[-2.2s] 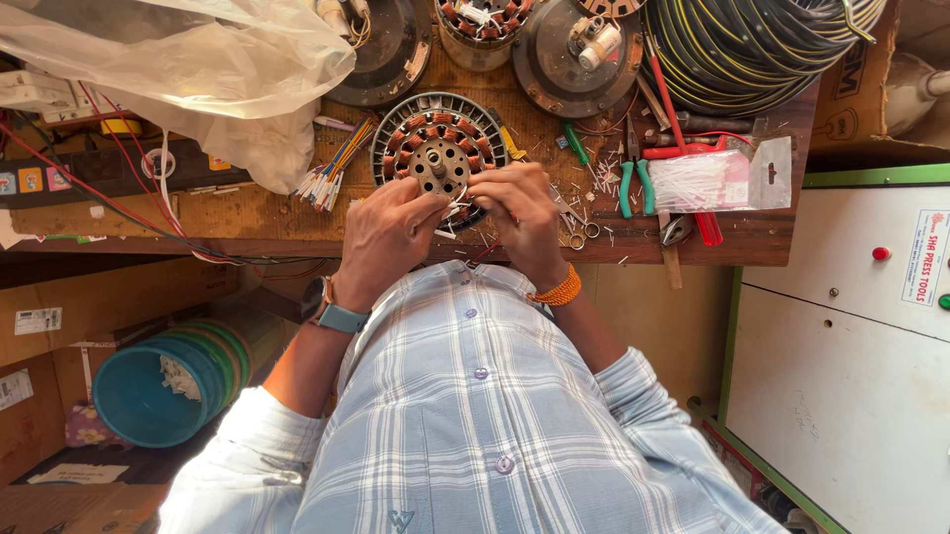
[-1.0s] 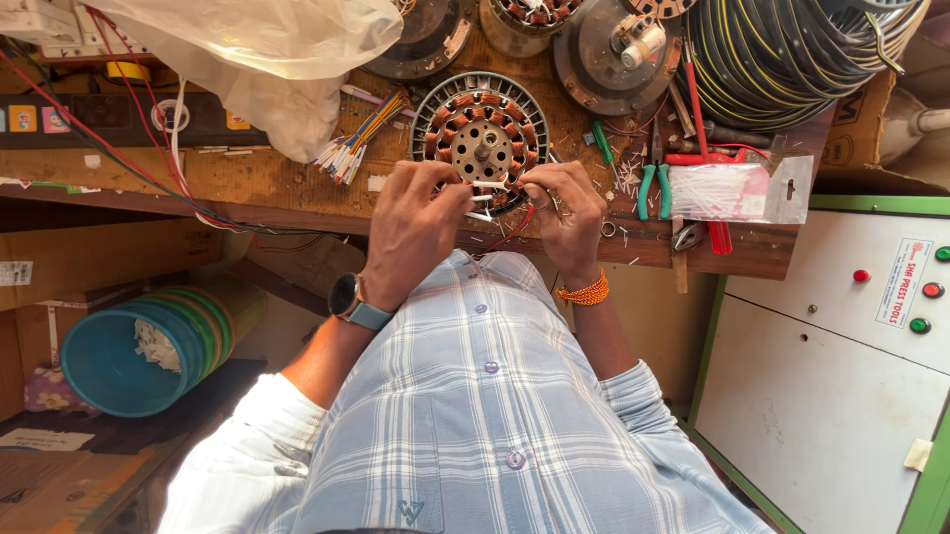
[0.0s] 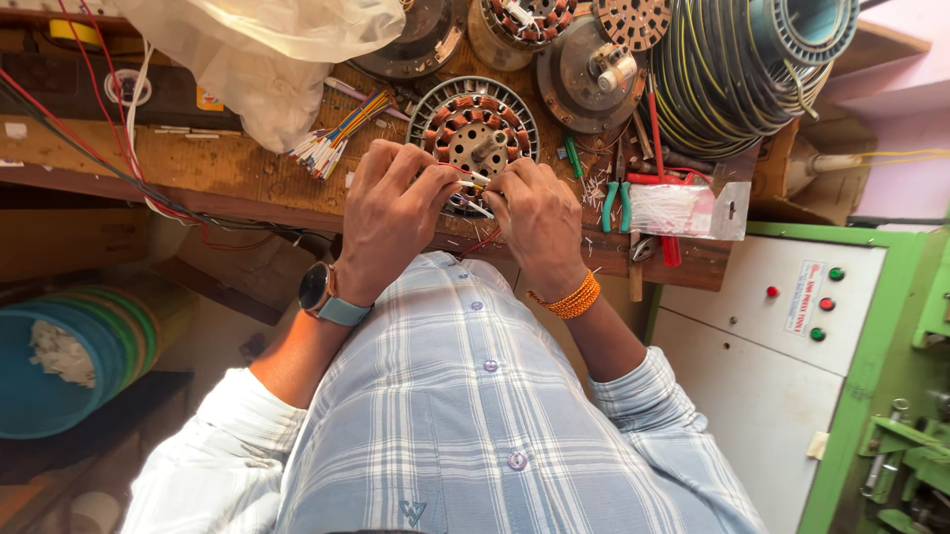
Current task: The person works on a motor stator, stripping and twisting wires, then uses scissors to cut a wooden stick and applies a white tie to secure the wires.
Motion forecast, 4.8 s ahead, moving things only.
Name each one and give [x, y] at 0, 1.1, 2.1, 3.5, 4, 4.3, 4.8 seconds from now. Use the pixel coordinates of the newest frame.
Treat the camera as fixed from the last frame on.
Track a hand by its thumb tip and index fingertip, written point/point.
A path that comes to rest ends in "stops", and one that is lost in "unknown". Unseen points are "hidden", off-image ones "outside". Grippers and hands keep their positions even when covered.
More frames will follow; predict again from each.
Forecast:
bunch of yellow, red and blue lead wires with white sleeves: [471, 193] [473, 196] [462, 199] [488, 190] [485, 200] [484, 206] [479, 213]
left hand: [456, 187]/[451, 174] [471, 195]/[475, 172] [490, 121]/[485, 117] [480, 186]/[518, 162] [494, 188]/[501, 176] [493, 182]/[496, 181] [498, 190]/[502, 175]
right hand: [485, 197]/[497, 191] [551, 178]/[536, 173] [518, 210]/[503, 183] [529, 237]/[504, 179] [535, 232]/[499, 187] [539, 234]/[499, 191] [552, 214]/[534, 191]

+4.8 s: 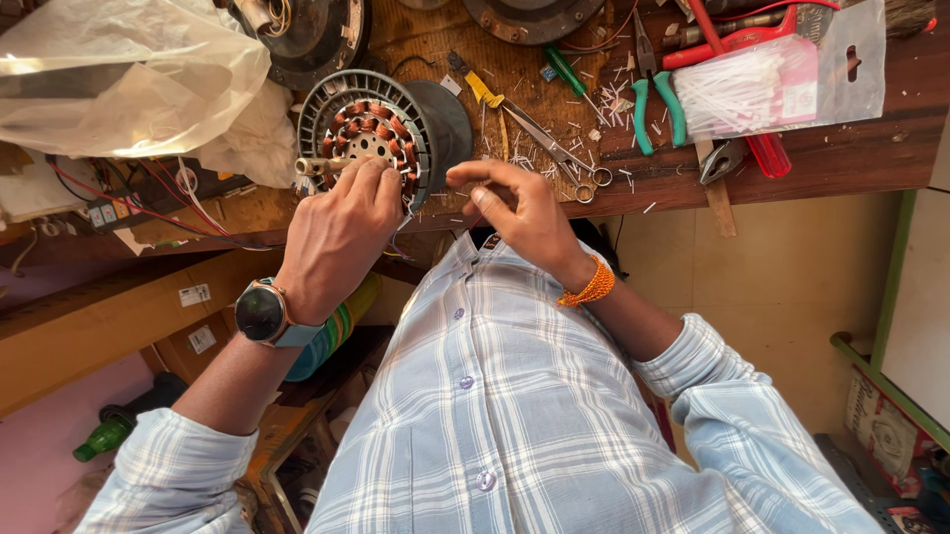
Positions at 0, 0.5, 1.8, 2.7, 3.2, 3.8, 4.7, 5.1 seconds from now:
bunch of yellow, red and blue lead wires with white sleeves: [405, 212] [411, 205] [404, 194] [395, 198] [404, 192] [397, 199] [401, 221] [398, 228]
left hand: [385, 195]/[381, 179] [394, 197]/[401, 172] [387, 198]/[378, 190] [389, 205]/[378, 196] [385, 188]/[375, 177] [393, 211]/[378, 187] [405, 259]/[395, 244] [352, 274]/[347, 243]
right hand: [477, 192]/[452, 170] [517, 170]/[497, 161] [508, 175]/[488, 165] [410, 190]/[400, 176] [409, 193]/[398, 176] [400, 200]/[389, 189] [409, 194]/[394, 187] [410, 192]/[402, 185]

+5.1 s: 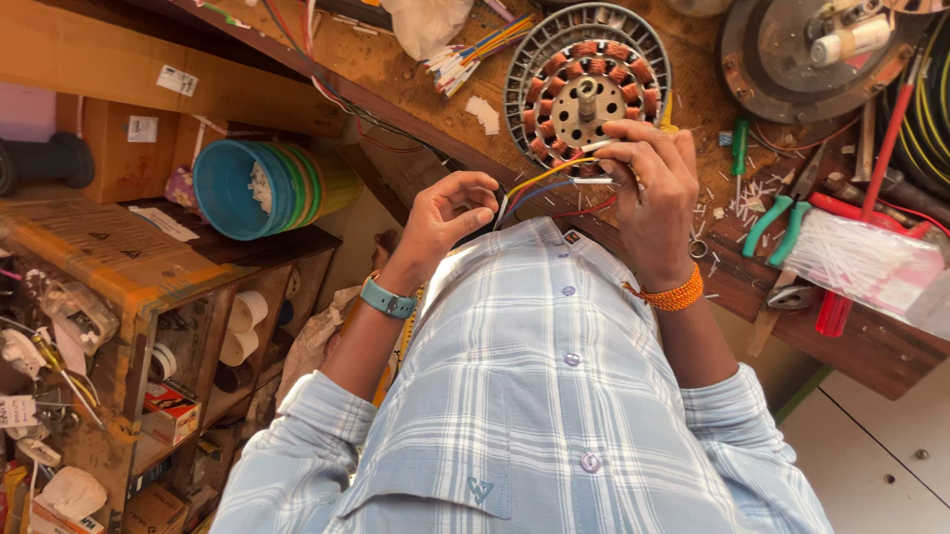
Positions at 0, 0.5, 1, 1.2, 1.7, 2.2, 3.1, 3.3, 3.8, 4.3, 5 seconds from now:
bunch of yellow, red and blue lead wires with white sleeves: [543, 179] [551, 173] [540, 177] [533, 175] [537, 170] [533, 184] [545, 181] [553, 177] [567, 178] [580, 166] [591, 175]
left hand: [516, 198]/[518, 165] [503, 181]/[504, 174] [498, 177]/[497, 171] [479, 171]/[473, 165] [479, 179]/[479, 165] [460, 206]/[467, 188] [494, 203]/[490, 200] [508, 191]/[498, 182] [553, 207]/[543, 187] [565, 171]/[574, 157] [579, 173]/[574, 176]

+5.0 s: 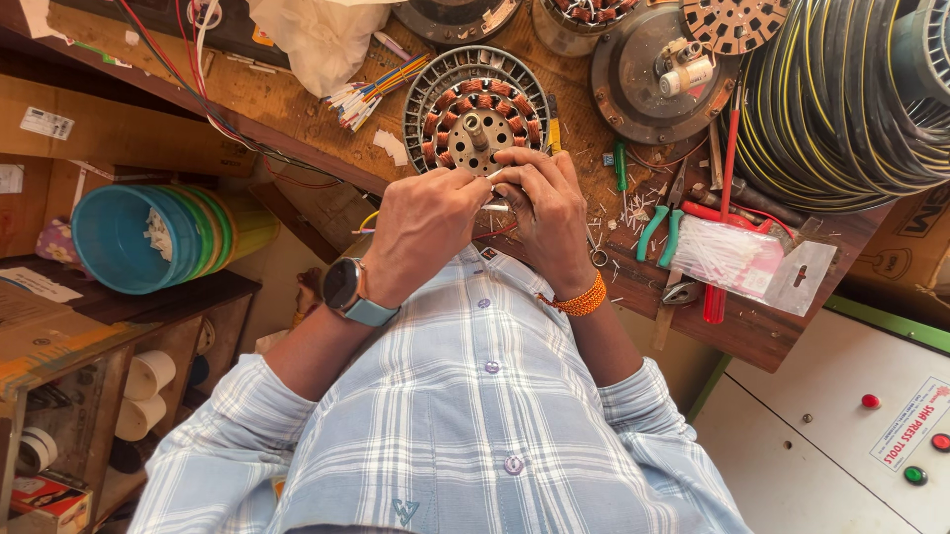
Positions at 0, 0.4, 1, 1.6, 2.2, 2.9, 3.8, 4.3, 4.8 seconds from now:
bunch of yellow, red and blue lead wires with white sleeves: [490, 197] [494, 191] [490, 188] [492, 178] [495, 171] [476, 182] [463, 184] [464, 183] [458, 190]
left hand: [479, 196]/[475, 199] [486, 191]/[479, 193] [494, 177]/[495, 159] [498, 173]/[494, 168] [496, 156]/[485, 151] [479, 170]/[460, 161] [467, 194]/[465, 179] [456, 201]/[453, 179] [457, 208]/[449, 193]
right hand: [498, 185]/[500, 176] [501, 190]/[498, 177] [506, 181]/[506, 166] [540, 155]/[537, 149] [552, 128]/[546, 111] [532, 198]/[526, 189] [481, 194]/[477, 180] [475, 193]/[472, 183] [477, 187]/[479, 176]

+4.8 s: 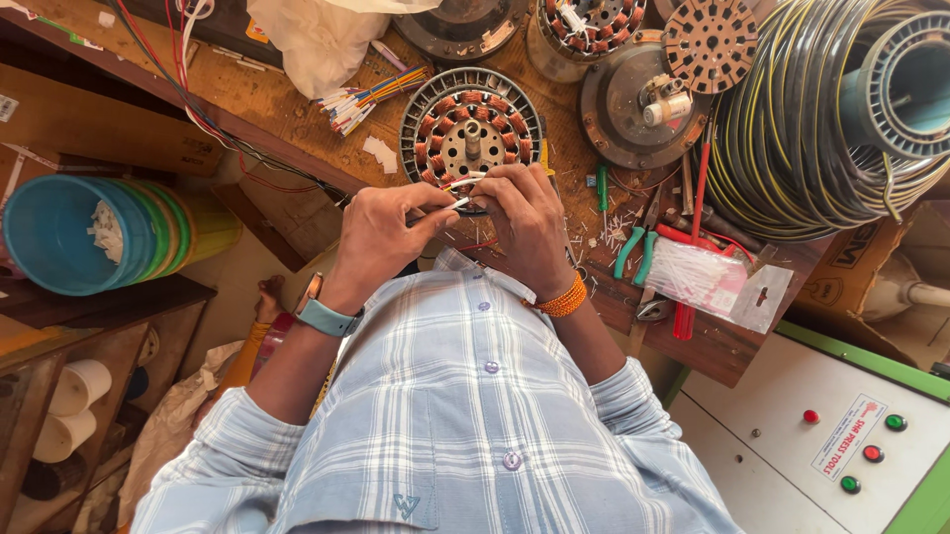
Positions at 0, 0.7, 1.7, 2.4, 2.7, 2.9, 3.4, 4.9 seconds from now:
left hand: [456, 216]/[447, 201] [451, 208]/[452, 200] [463, 208]/[457, 206] [463, 202]/[464, 190] [467, 203]/[466, 187] [465, 204]/[463, 192] [468, 213]/[465, 191] [452, 216]/[454, 210]
right hand: [477, 197]/[480, 186] [472, 209]/[477, 200] [480, 203]/[481, 190] [475, 209]/[480, 196] [481, 207]/[482, 192] [480, 205]/[482, 192] [477, 203]/[480, 195] [470, 217]/[473, 200]

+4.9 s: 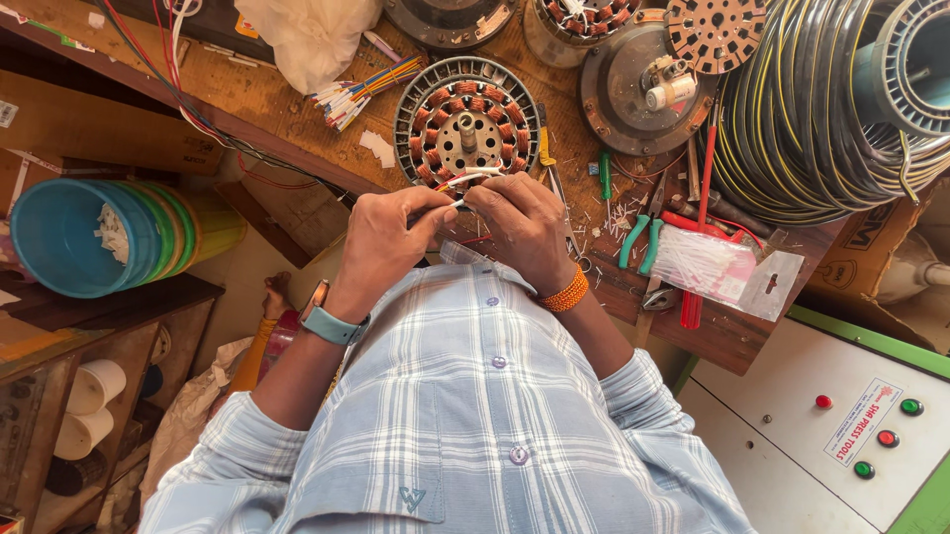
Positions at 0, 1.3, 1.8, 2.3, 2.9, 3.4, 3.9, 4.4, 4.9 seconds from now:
green-handled screwdriver: [606, 179] [606, 179] [605, 176] [604, 172] [571, 226] [539, 248] [519, 249] [565, 233] [630, 183]
left hand: [450, 212]/[451, 205] [473, 192]/[469, 170] [471, 195]/[470, 179] [478, 189]/[469, 187] [479, 189]/[465, 188] [480, 190]/[466, 189] [481, 191]/[468, 187] [481, 189]/[470, 185] [456, 184]/[454, 166]
right hand: [468, 211]/[471, 194] [486, 185]/[484, 174] [543, 162]/[552, 160] [598, 171]/[627, 145] [546, 224]/[566, 209] [508, 233]/[539, 235] [493, 228]/[519, 234] [538, 224]/[569, 216] [660, 167]/[634, 168]

